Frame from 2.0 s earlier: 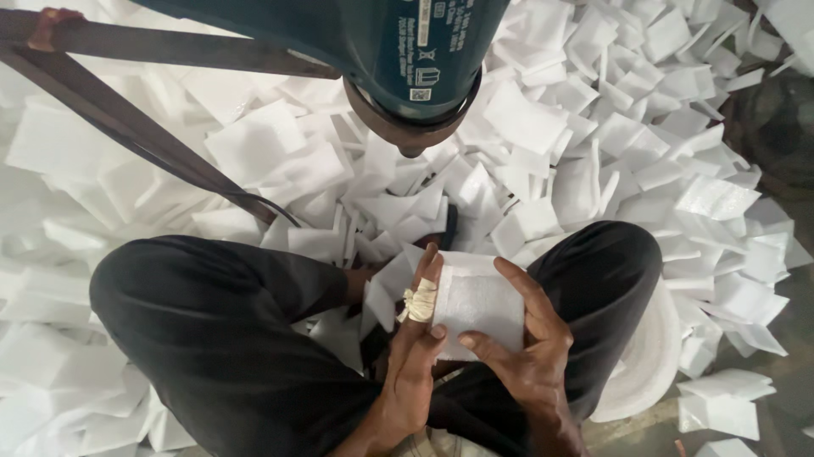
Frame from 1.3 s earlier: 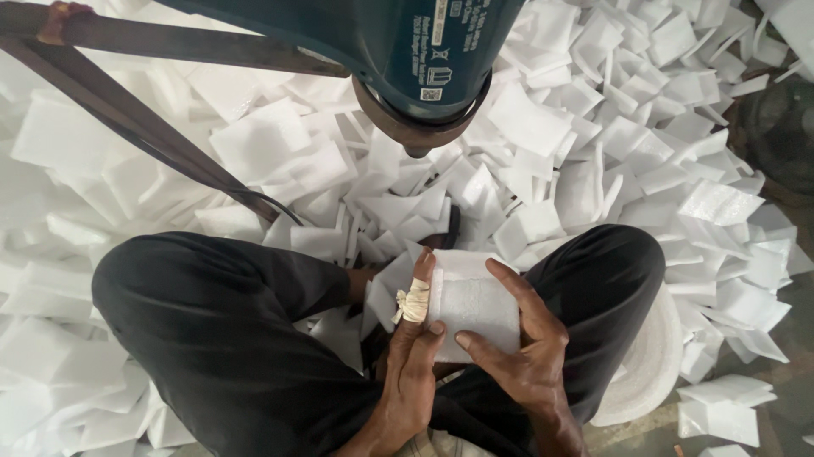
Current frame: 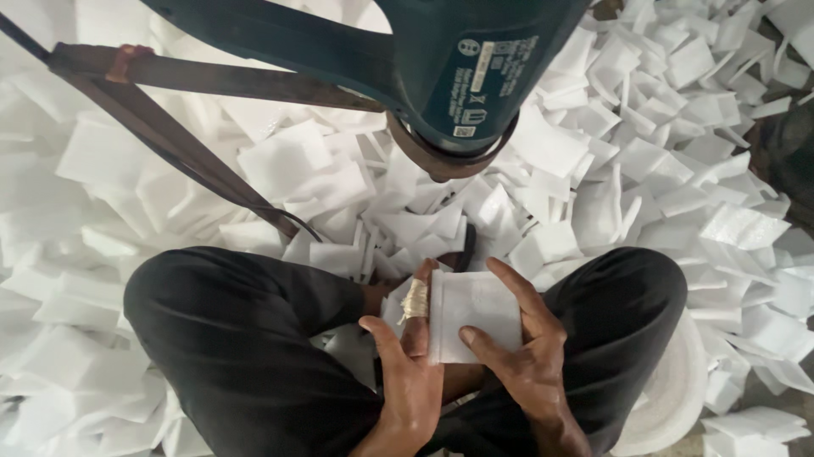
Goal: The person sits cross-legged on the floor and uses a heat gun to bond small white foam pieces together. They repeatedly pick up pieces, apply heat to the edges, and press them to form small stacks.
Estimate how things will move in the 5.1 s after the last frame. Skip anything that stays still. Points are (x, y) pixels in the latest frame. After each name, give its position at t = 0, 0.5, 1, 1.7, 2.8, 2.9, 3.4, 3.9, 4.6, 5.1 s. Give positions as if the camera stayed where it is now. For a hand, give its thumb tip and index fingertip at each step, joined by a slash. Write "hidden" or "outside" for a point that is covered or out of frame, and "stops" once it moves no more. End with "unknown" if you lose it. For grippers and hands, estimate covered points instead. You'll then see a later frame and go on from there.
white folded foam piece: (474, 315) (476, 225) (460, 228) (485, 331) (473, 306) (474, 309) (478, 324) (474, 326) stops
left hand: (360, 321)/(431, 271) (369, 232)/(427, 216) (387, 230)/(410, 206) (418, 318)/(440, 260) (443, 333)/(424, 282) (439, 337)/(425, 290) (444, 353)/(429, 293) (444, 340)/(429, 281) (437, 334)/(427, 280) (441, 340)/(425, 287)
right hand: (466, 333)/(492, 264) (469, 245)/(493, 173) (450, 226)/(471, 199) (481, 344)/(498, 292) (485, 365)/(477, 362) (485, 375)/(482, 375) (498, 341)/(530, 281) (487, 328)/(508, 282) (481, 325)/(497, 276) (481, 325)/(489, 277)

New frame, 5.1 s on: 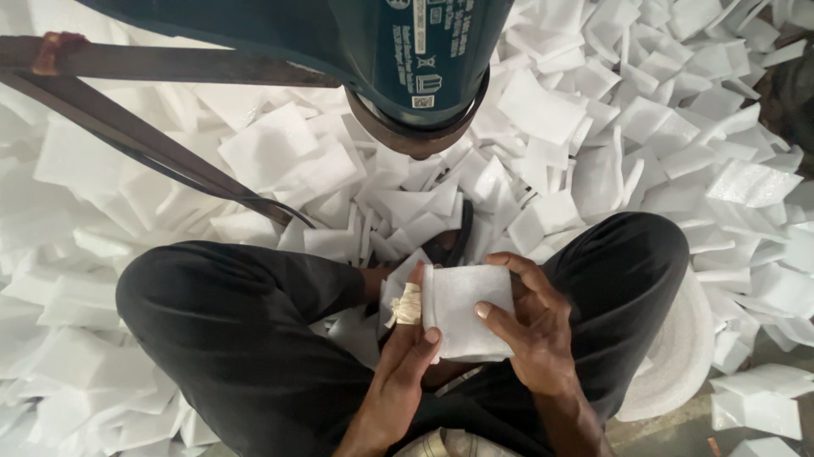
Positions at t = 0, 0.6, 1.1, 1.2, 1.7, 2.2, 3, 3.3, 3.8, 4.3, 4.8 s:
white folded foam piece: (467, 311) (465, 276) (456, 194) (450, 189) (455, 276) (458, 289) (430, 194) (443, 258) (435, 315) (405, 334) hidden
left hand: (438, 327)/(422, 273) (388, 292)/(421, 258) (343, 137)/(417, 142) (354, 144)/(382, 133) (392, 271)/(417, 239) (389, 297)/(414, 253) (299, 263)/(362, 200) (376, 298)/(389, 257) (407, 331)/(393, 277) (377, 348)/(362, 295) (281, 366)/(285, 331)
right hand: (479, 310)/(487, 260) (479, 266)/(475, 230) (479, 132)/(478, 107) (465, 126)/(477, 91) (460, 265)/(476, 230) (468, 288)/(478, 250) (465, 235)/(451, 237) (473, 308)/(478, 318) (463, 366)/(472, 342) (456, 358)/(454, 330) (507, 263)/(501, 236)

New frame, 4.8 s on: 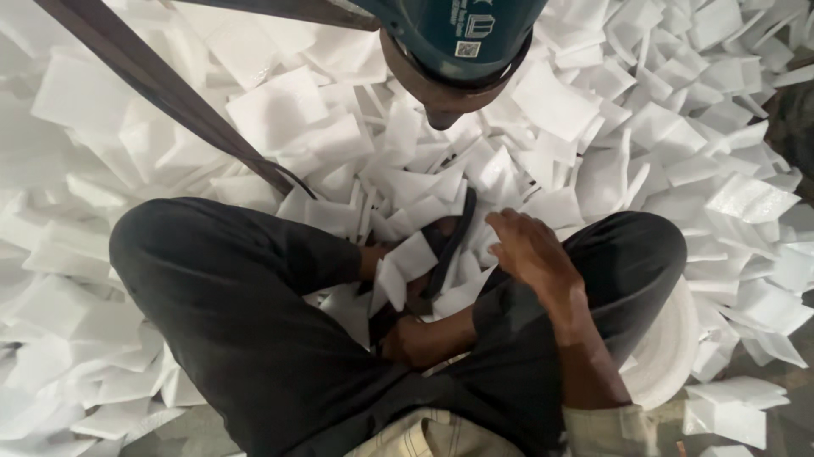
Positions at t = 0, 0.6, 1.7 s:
left hand: (277, 330)/(281, 298) (391, 300)/(376, 285) (365, 291)/(365, 275)
right hand: (500, 254)/(496, 227) (607, 254)/(607, 246) (583, 332)/(600, 341)

